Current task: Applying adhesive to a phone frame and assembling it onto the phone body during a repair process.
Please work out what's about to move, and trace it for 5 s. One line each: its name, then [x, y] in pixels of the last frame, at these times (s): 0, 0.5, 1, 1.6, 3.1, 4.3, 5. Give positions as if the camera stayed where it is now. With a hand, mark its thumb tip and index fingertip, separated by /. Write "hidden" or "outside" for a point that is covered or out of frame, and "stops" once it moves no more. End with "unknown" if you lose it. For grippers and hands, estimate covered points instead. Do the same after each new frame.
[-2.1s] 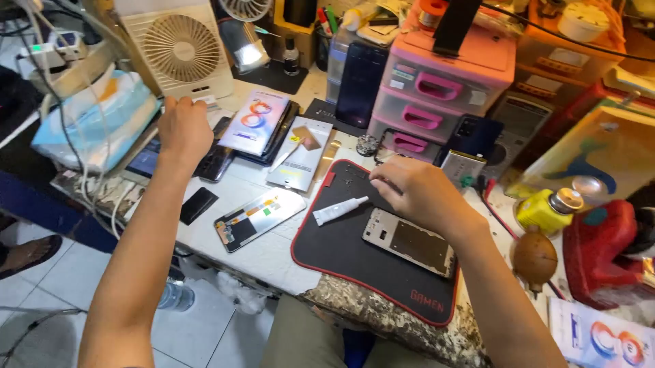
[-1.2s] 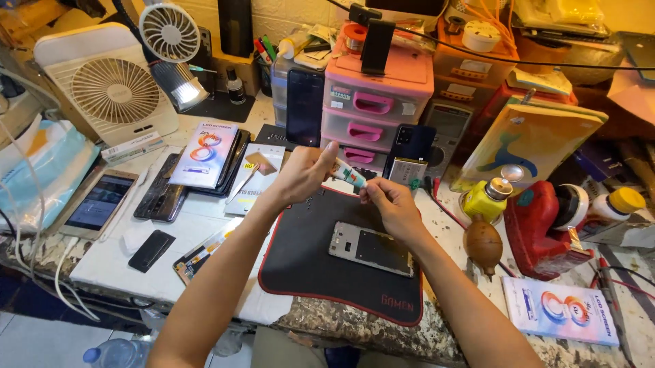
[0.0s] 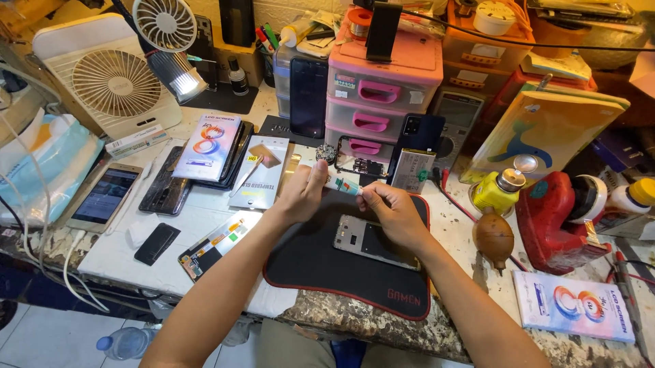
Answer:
white and teal glue tube: [341, 185] [341, 186] [344, 183] [339, 179] [316, 164] [333, 206] [334, 211]
left hand: [324, 160]/[314, 196] [326, 165]/[317, 195] [333, 161]/[359, 179] [328, 161]/[350, 177] [304, 146]/[326, 159] [324, 208]/[334, 197] [324, 214]/[329, 210]
right hand: [366, 190]/[358, 204] [372, 183]/[362, 207] [374, 180]/[373, 213] [359, 199]/[371, 175] [369, 206]/[367, 199] [367, 261]/[363, 235] [368, 260]/[365, 234]

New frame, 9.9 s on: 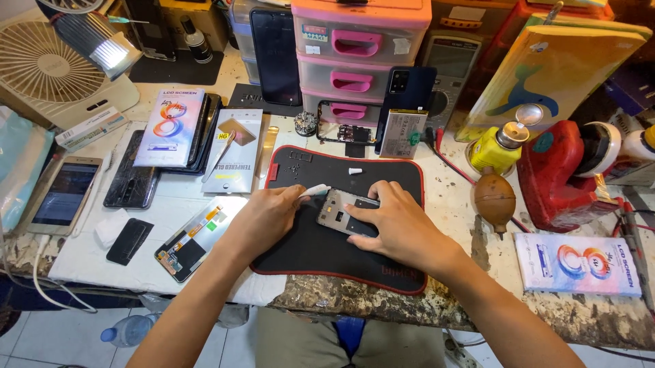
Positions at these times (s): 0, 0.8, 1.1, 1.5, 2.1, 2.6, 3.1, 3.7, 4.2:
white and teal glue tube: [313, 191] [317, 195] [317, 197] [320, 198] [319, 200] [317, 203] [315, 206] [312, 210] [309, 213]
left hand: [298, 197]/[303, 197] [307, 201]/[304, 210] [305, 207]/[306, 217] [311, 212]/[306, 222] [307, 219]/[304, 227] [305, 220]/[302, 228] [301, 225]/[300, 231] [296, 232]/[297, 235] [291, 235]/[294, 241]

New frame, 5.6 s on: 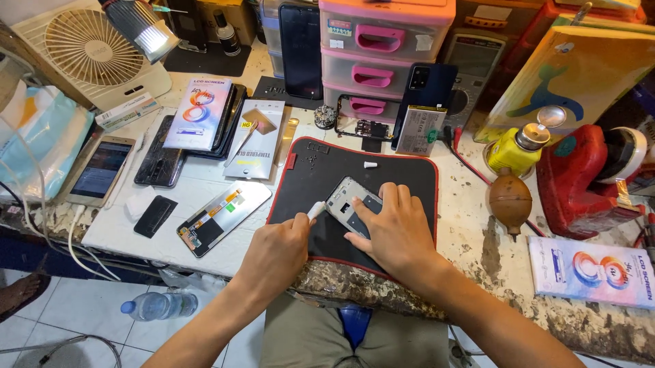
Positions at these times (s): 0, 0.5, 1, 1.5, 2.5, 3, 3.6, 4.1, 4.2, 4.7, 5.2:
white and teal glue tube: [315, 211] [314, 215] [313, 219] [316, 222] [293, 215] [273, 168] [311, 159] [314, 166] stops
left hand: [301, 235]/[303, 239] [303, 242]/[303, 242] [308, 234]/[300, 251] [299, 239]/[300, 254] [290, 217]/[301, 226] [261, 160]/[277, 154] [307, 142]/[314, 164] [307, 150]/[314, 174] stops
right hand: [351, 234]/[359, 204] [350, 232]/[353, 205] [345, 230]/[344, 201] [344, 213]/[350, 205] [347, 236]/[345, 201] [353, 233]/[353, 203] stops

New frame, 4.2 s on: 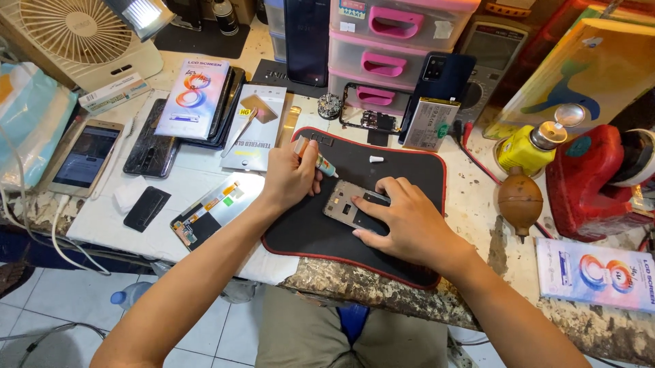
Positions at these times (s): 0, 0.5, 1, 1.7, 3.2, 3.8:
white and teal glue tube: [320, 162] [320, 162] [319, 162] [320, 163] [320, 158] [274, 121]
left hand: [312, 143]/[319, 170] [311, 143]/[320, 167] [310, 143]/[318, 168] [311, 143]/[322, 167] [309, 139]/[320, 166] [256, 107]/[275, 121]

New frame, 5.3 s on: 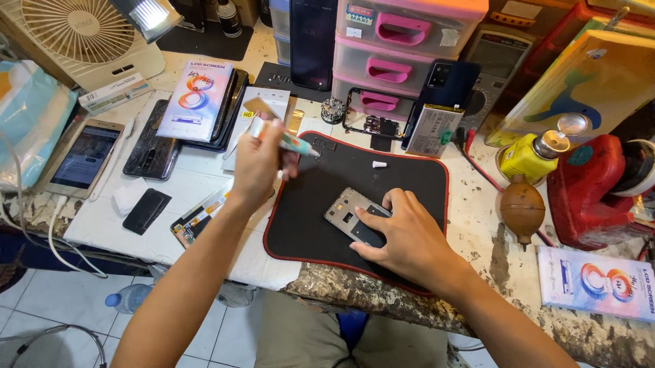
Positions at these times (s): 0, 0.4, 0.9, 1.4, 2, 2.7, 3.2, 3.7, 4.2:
white and teal glue tube: [291, 142] [328, 169] [330, 170] [330, 171] [330, 171] [330, 171] [332, 171] [332, 171] [301, 139]
left hand: [278, 121]/[289, 145] [321, 147]/[327, 177] [320, 149]/[331, 175] [321, 149]/[331, 175] [321, 151]/[332, 174] [321, 151]/[329, 176] [323, 151]/[332, 174] [322, 150]/[332, 172] [290, 126]/[307, 136]

